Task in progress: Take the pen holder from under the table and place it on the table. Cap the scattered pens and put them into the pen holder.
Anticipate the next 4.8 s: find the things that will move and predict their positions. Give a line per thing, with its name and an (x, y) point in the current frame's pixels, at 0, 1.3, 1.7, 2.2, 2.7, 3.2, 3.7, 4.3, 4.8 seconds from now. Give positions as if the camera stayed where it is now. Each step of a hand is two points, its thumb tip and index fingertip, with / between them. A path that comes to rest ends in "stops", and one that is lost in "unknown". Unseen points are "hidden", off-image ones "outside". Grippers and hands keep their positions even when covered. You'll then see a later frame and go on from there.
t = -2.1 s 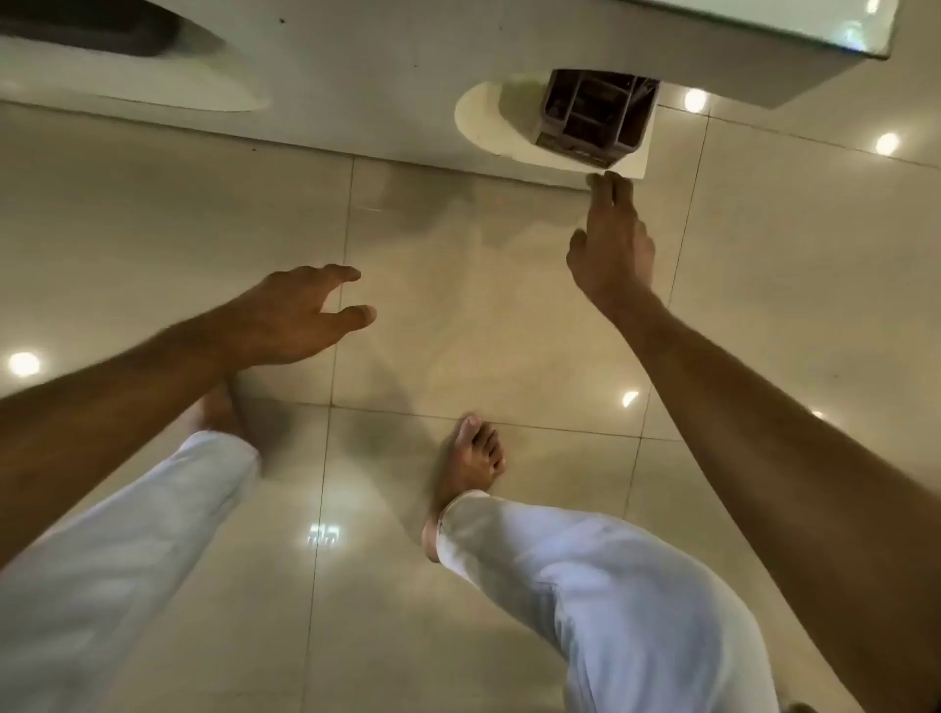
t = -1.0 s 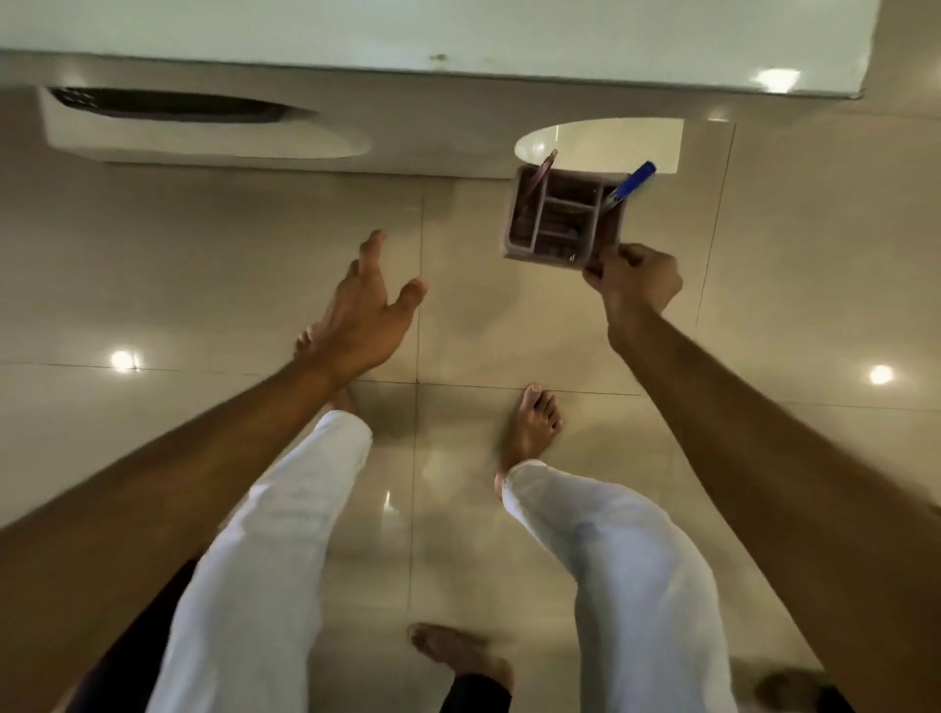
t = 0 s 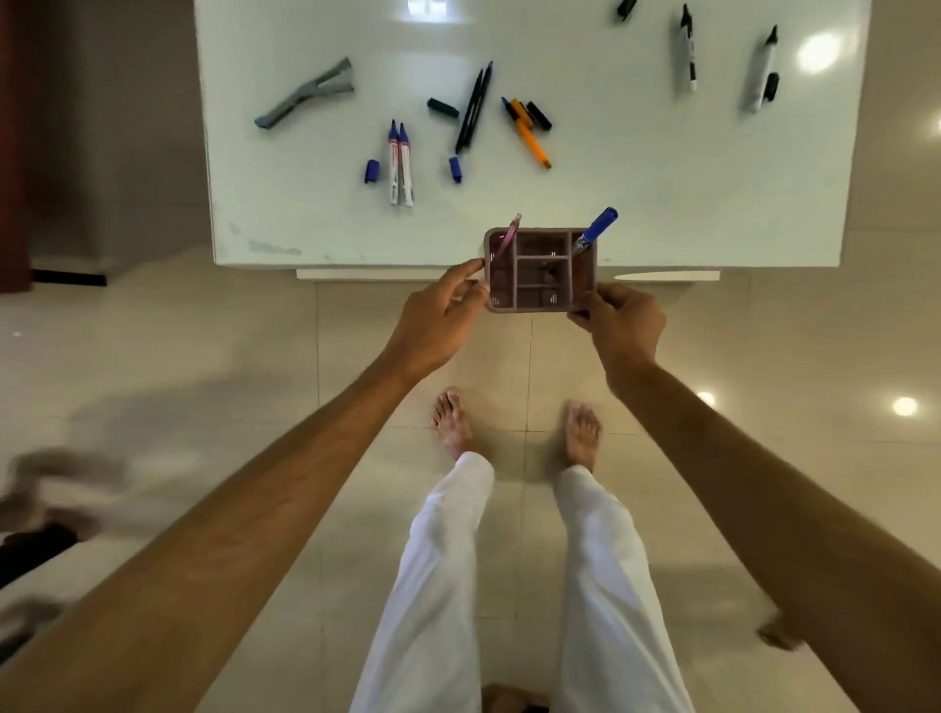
mauve pen holder: (540, 271) (656, 131) stops
orange pen with blue tip: (526, 134) (526, 134) (509, 115) (497, 156) (526, 161) (535, 157) (526, 172) (500, 171) (487, 187)
orange pen cap: (522, 113) (522, 113) (520, 125) (517, 140) (514, 155) (508, 152) (487, 165) (461, 163) (441, 184)
left hand: (483, 281)/(486, 259) (464, 151)/(472, 167) (445, 167)/(456, 181) (409, 195)/(422, 208) (436, 189)/(450, 201) (435, 186)/(446, 195) (482, 150)/(476, 159) (459, 157)/(464, 165) (469, 171)/(466, 182)
right hand: (586, 292)/(582, 289) (579, 124)/(579, 112) (521, 139)/(516, 102) (512, 158)/(510, 145) (522, 159)/(533, 158) (507, 165)/(518, 170) (492, 182)/(501, 183) (511, 162)/(496, 170) (494, 182)/(486, 174)

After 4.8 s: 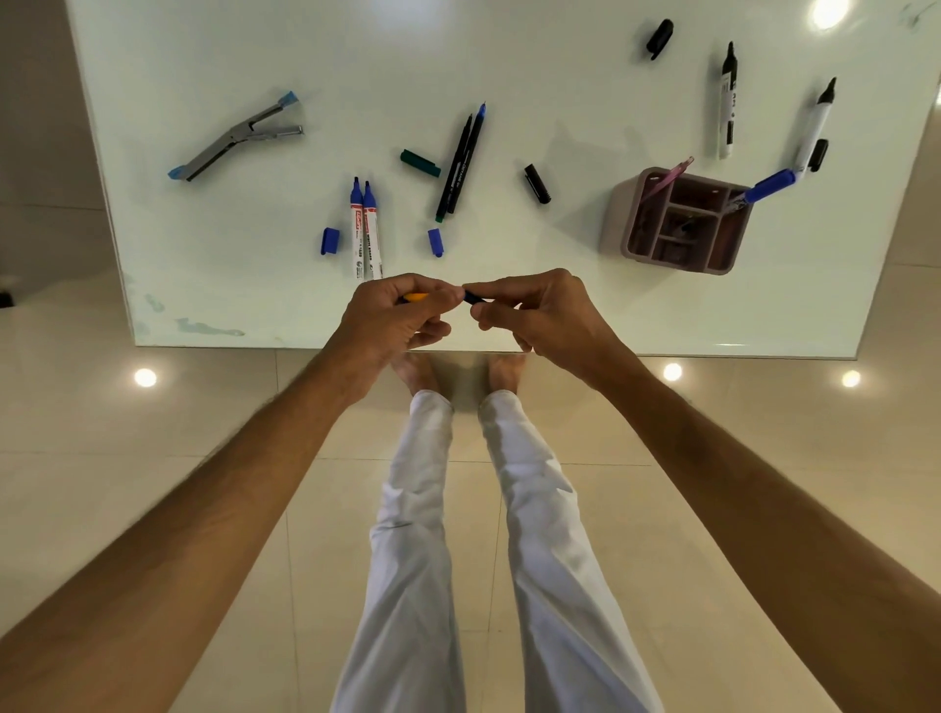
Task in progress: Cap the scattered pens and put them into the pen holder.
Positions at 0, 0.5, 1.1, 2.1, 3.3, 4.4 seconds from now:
orange pen with blue tip: (475, 298) (490, 288) (477, 301) (684, 193) (651, 191) (651, 191)
orange pen cap: (418, 297) (424, 281) (460, 294) (733, 174) (659, 171) (659, 171)
left hand: (453, 290)/(450, 291) (463, 278)/(458, 277) (453, 253)/(478, 295) (371, 236)/(404, 259) (331, 294)/(355, 302) (337, 233)/(307, 227)
right hand: (485, 305)/(475, 288) (499, 297)/(493, 286) (472, 304)/(476, 290) (719, 167)/(714, 187) (504, 253)/(500, 251) (372, 235)/(383, 239)

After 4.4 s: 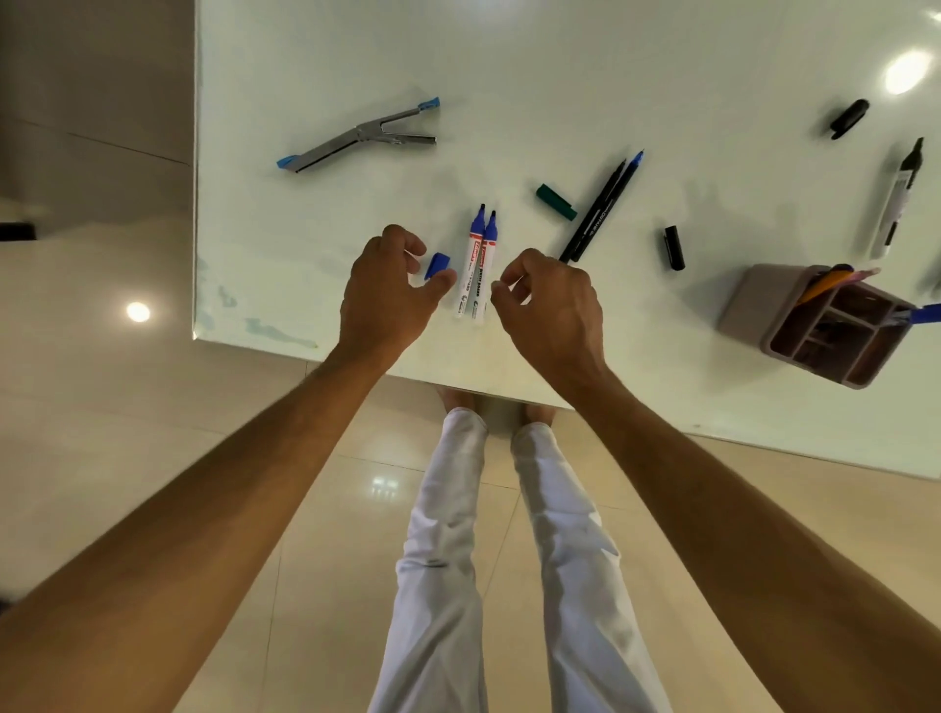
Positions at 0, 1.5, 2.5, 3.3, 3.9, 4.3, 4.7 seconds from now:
blue and white marker: (472, 260) (488, 303) (643, 359) (677, 386) (692, 381) (722, 402) outside
blue marker cap: (437, 266) (396, 283) (573, 330) (601, 337) (667, 352) (694, 374) outside
left hand: (453, 265)/(417, 248) (395, 265)/(406, 273) (580, 326)/(562, 319) (634, 304)/(599, 321) (670, 315)/(651, 344) (705, 330)/(685, 356) (612, 272)/(631, 298)
right hand: (496, 277)/(503, 281) (517, 316)/(513, 311) (668, 382)/(667, 359) (706, 409)/(699, 388) (714, 393)/(698, 392) (746, 402)/(728, 415) outside

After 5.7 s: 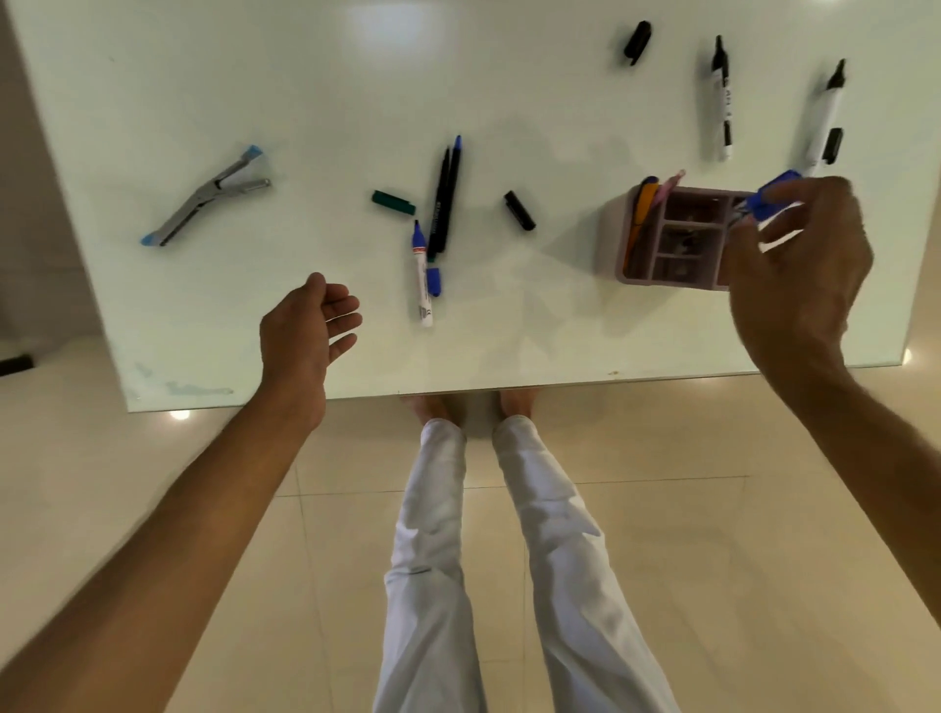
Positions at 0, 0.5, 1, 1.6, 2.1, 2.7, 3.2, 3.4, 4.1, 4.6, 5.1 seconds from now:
blue and white marker: (422, 273) (422, 273) (412, 273) (366, 294) (403, 295) (456, 326) (472, 344) (483, 352) (469, 346) (462, 324) (638, 302)
blue marker cap: (434, 281) (434, 281) (406, 294) (368, 311) (372, 339) (374, 331) (414, 335) (422, 338) (424, 333) (420, 317) (681, 257)
left hand: (323, 278)/(351, 293) (316, 291)/(344, 306) (289, 302)/(316, 315) (317, 301)/(361, 316) (368, 313)/(381, 324) (386, 335)/(382, 322) (432, 341)/(434, 348) (436, 345)/(448, 341) (429, 311)/(423, 345) (421, 293)/(412, 324) (419, 257)/(438, 285)
right hand: (758, 228)/(774, 203) (423, 304)/(460, 275) (424, 298)/(443, 283) (357, 313)/(369, 325) (411, 299)/(423, 328) (463, 323)/(468, 346) (468, 336)/(474, 354) (474, 347)/(483, 368) (448, 338)/(461, 371) (440, 314)/(459, 350) (658, 278)/(652, 291)

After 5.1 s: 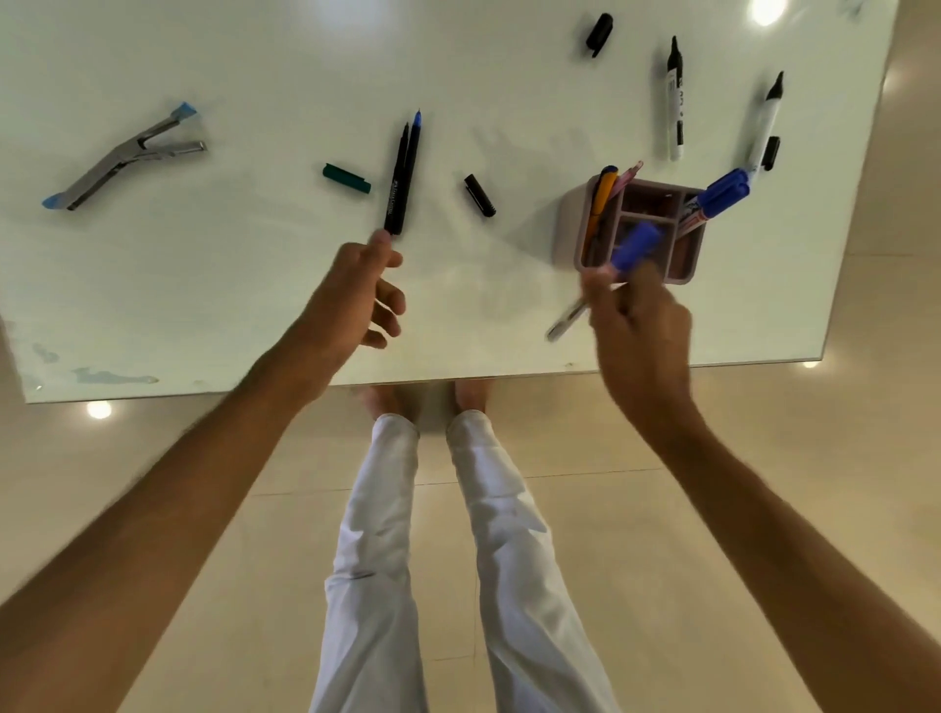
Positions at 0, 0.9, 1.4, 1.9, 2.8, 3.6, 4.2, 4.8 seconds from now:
blue and white marker: (595, 290) (697, 200) stops
blue marker cap: (637, 245) (721, 184) stops
black pen with blue tip: (407, 173) (407, 173) (407, 173) (414, 170) (422, 243) (392, 269) (411, 257) (395, 313)
slim black pen cap: (479, 196) (479, 196) (479, 196) hidden hidden (341, 284) (344, 290) (364, 300)
left hand: (372, 234)/(393, 267) (303, 262)/(341, 294) (263, 269)/(303, 298) (221, 278)/(266, 306) (271, 270)/(307, 293) (304, 261)/(355, 273) (314, 268)/(342, 279) (339, 278)/(364, 302)
right hand: (616, 264)/(609, 278) (695, 215)/(735, 173) (446, 181)/(490, 164) (408, 195)/(463, 169) (396, 231)/(387, 258) (361, 248)/(329, 263) (407, 271)/(381, 261) (389, 318)/(356, 285)

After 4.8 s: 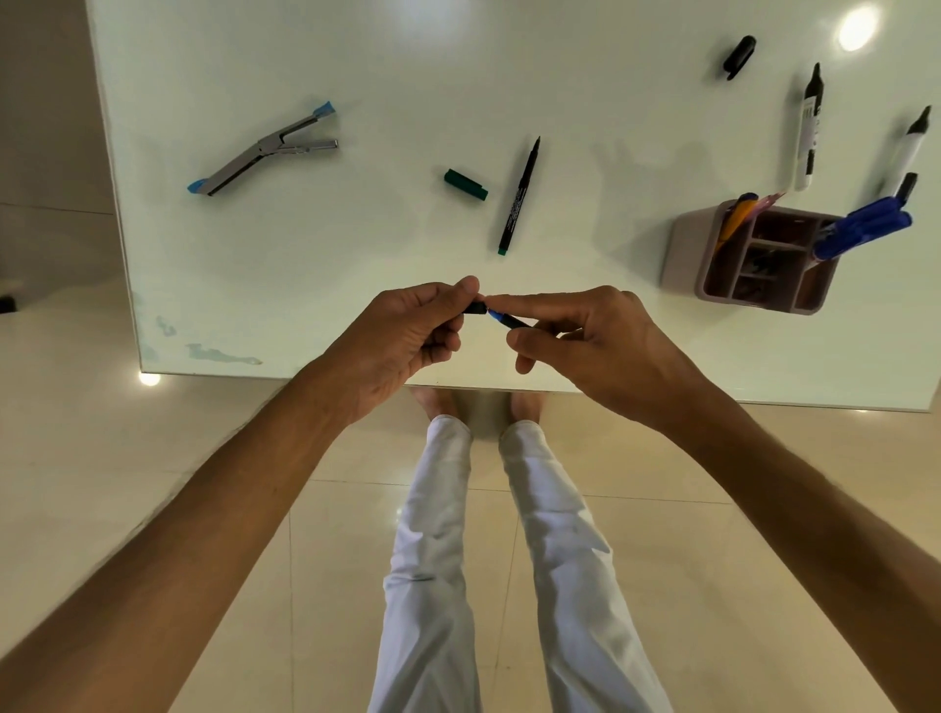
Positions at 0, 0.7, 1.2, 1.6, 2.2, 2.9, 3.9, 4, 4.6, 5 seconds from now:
black pen with blue tip: (518, 325) (548, 337) (565, 344) (773, 243) (739, 228) stops
slim black pen cap: (475, 307) (520, 322) (552, 333) (849, 214) (753, 213) stops
black fineliner with green end: (519, 196) (519, 196) (519, 196) (519, 196) (519, 196) (522, 193) (567, 202) (563, 209) (570, 234) (588, 254)
green pen cap: (466, 184) (466, 184) (466, 184) (466, 184) (466, 184) (466, 184) (463, 196) (461, 194) (439, 228) (471, 241)
left hand: (472, 285)/(483, 310) (508, 336)/(510, 365) (539, 288)/(567, 338) (454, 272)/(488, 311) (455, 281)/(492, 304) (378, 229)/(418, 258) (471, 194)/(473, 190) (469, 195)/(469, 193) (491, 230)/(497, 226) (475, 204)/(483, 243)
right hand: (519, 330)/(492, 294) (510, 349)/(537, 348) (578, 332)/(588, 355) (836, 216)/(814, 232) (802, 220)/(825, 202) (519, 204)/(537, 205) (586, 217)/(571, 221) (584, 218)/(565, 216) (602, 238)/(576, 217) (623, 263)/(601, 236)

